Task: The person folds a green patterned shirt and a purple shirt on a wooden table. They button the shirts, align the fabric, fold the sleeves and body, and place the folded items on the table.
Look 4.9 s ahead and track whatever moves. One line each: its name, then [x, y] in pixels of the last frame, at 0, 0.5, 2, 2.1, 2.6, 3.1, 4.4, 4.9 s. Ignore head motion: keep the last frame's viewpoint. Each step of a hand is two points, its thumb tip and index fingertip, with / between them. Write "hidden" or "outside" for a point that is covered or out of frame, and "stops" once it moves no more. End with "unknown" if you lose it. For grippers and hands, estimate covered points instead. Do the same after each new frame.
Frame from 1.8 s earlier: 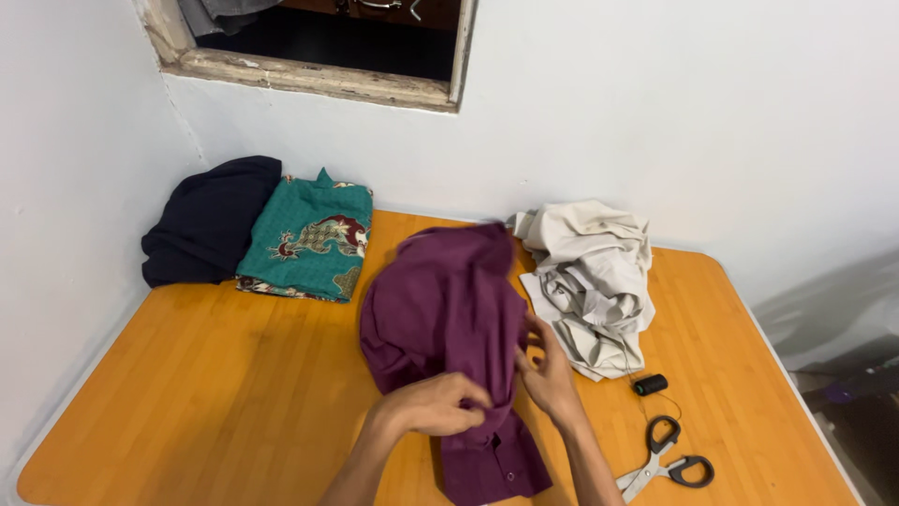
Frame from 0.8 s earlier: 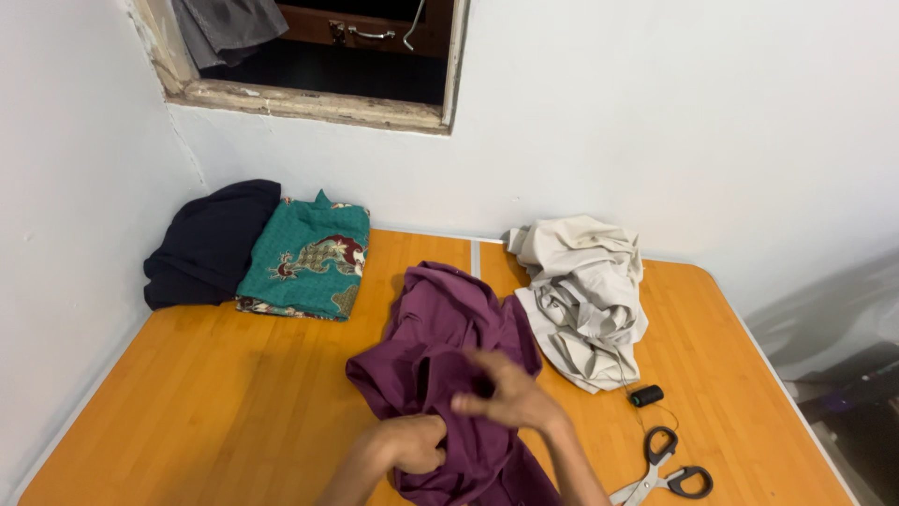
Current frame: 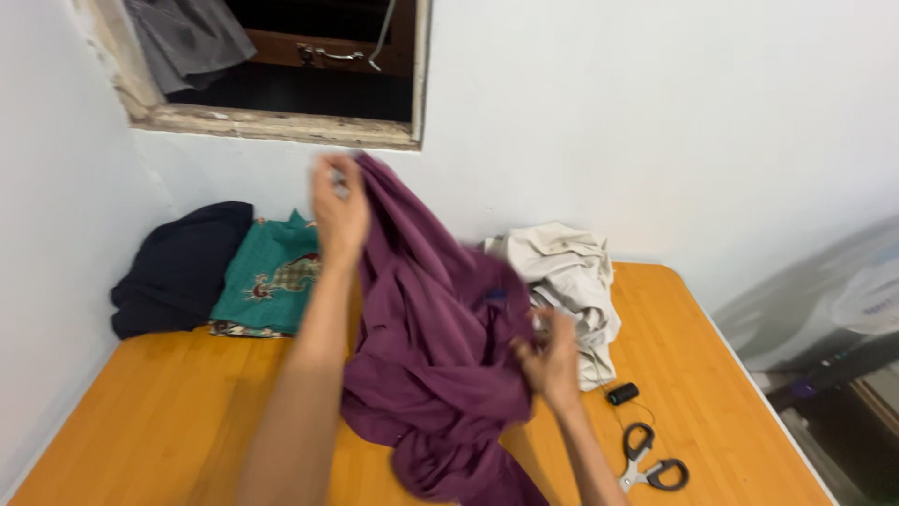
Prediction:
purple button-up shirt: [438, 337] [405, 371] [400, 380] [397, 379] [397, 377] [399, 374] [398, 381] [396, 383]
left hand: [350, 161]/[348, 162] [383, 410]/[383, 420] [475, 432]/[491, 406] [470, 390]/[475, 365] [495, 407]/[486, 386] [473, 400]/[486, 390] [434, 346]/[427, 340] [439, 356]/[452, 349]
right hand: [516, 339]/[535, 313] [525, 322]/[532, 314] [502, 358]/[494, 360] [510, 352]/[500, 355] [517, 337]/[505, 337] [520, 335]/[505, 339] [455, 374]/[441, 334] [464, 341]/[454, 326]

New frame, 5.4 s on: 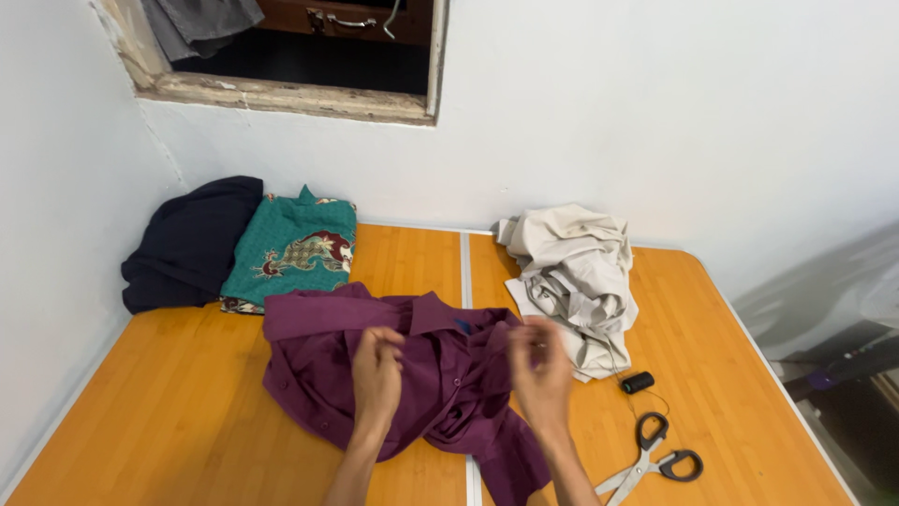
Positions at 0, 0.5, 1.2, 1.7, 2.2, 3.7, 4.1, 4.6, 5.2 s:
purple button-up shirt: [414, 368] [419, 359] [424, 364] [439, 365] [445, 367] [428, 384] [425, 379] [438, 389] [443, 387]
left hand: [386, 343]/[401, 337] [403, 341]/[405, 323] [360, 333]/[346, 348] [439, 323]/[447, 340] [435, 313]/[436, 322] [310, 328]/[280, 319] [487, 416]/[499, 407] [423, 362]/[455, 331] [438, 396]/[429, 409]
right hand: [513, 337]/[530, 321] [518, 319]/[508, 324] [496, 322]/[498, 330] [459, 366]/[470, 378] [471, 366]/[473, 367] [483, 356]/[507, 335] [489, 320]/[461, 328] [474, 364]/[466, 364] [464, 360]/[473, 340]

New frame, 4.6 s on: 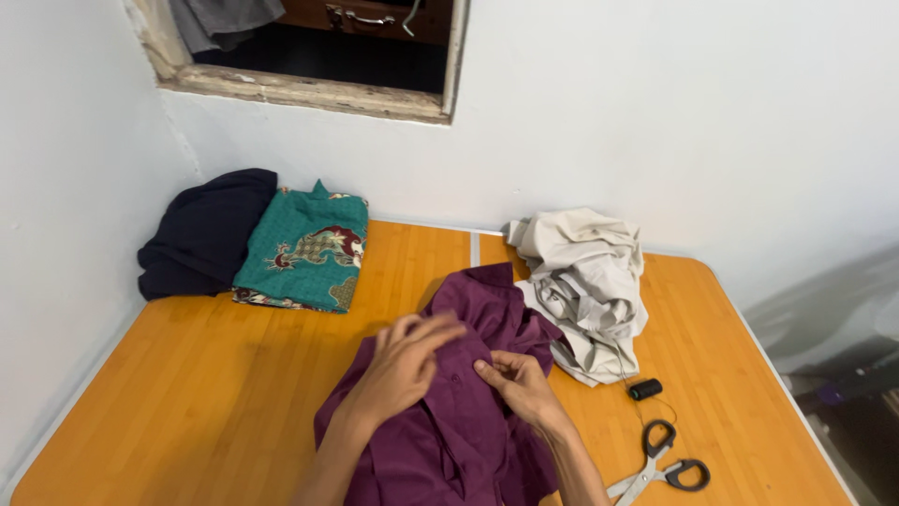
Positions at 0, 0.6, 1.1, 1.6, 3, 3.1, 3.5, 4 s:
left hand: [429, 362]/[462, 332] [443, 397]/[434, 410] [414, 368]/[412, 346] [463, 370]/[453, 372] [447, 357]/[448, 360] [450, 352]/[450, 358] [439, 353]/[445, 359] [417, 370]/[437, 354]
right hand: [479, 366]/[471, 366] [470, 362]/[479, 342] [490, 341]/[483, 333] [489, 346]/[484, 342] [465, 356]/[465, 351] [464, 356]/[464, 350] [473, 351]/[473, 342] [491, 350]/[479, 351]

